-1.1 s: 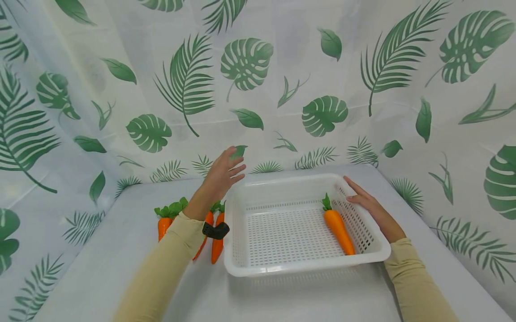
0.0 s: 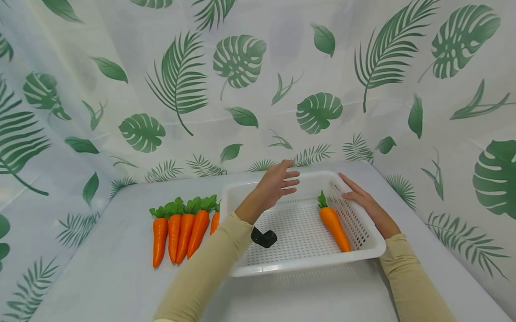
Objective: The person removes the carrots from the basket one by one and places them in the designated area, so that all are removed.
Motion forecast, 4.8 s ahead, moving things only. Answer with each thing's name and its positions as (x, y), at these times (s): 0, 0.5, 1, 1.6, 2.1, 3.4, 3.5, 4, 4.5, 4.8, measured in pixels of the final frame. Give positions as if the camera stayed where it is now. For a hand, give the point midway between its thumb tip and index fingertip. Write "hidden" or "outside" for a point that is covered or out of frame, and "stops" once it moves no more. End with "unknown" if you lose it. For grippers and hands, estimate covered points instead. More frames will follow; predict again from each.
orange toy carrot with green leaves: (334, 226) (334, 226) (334, 226) (334, 226) (334, 226) (333, 223) (332, 222) (330, 217) (315, 210) (304, 209)
left hand: (302, 162) (320, 179) (329, 196) (335, 203) (338, 203) (345, 205) (344, 204) (342, 198) (327, 190) (316, 189)

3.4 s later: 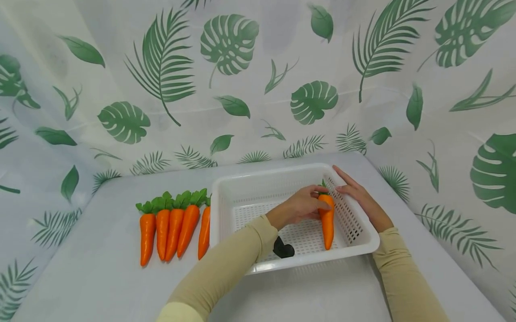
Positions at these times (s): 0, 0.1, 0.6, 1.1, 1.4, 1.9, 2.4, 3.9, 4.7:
orange toy carrot with green leaves: (327, 218) (326, 217) (324, 212) (309, 205) (298, 204) (279, 200) (252, 196) (162, 206) (119, 226)
left hand: (339, 200) (338, 198) (337, 193) (322, 185) (311, 183) (292, 179) (265, 176) (174, 180) (132, 201)

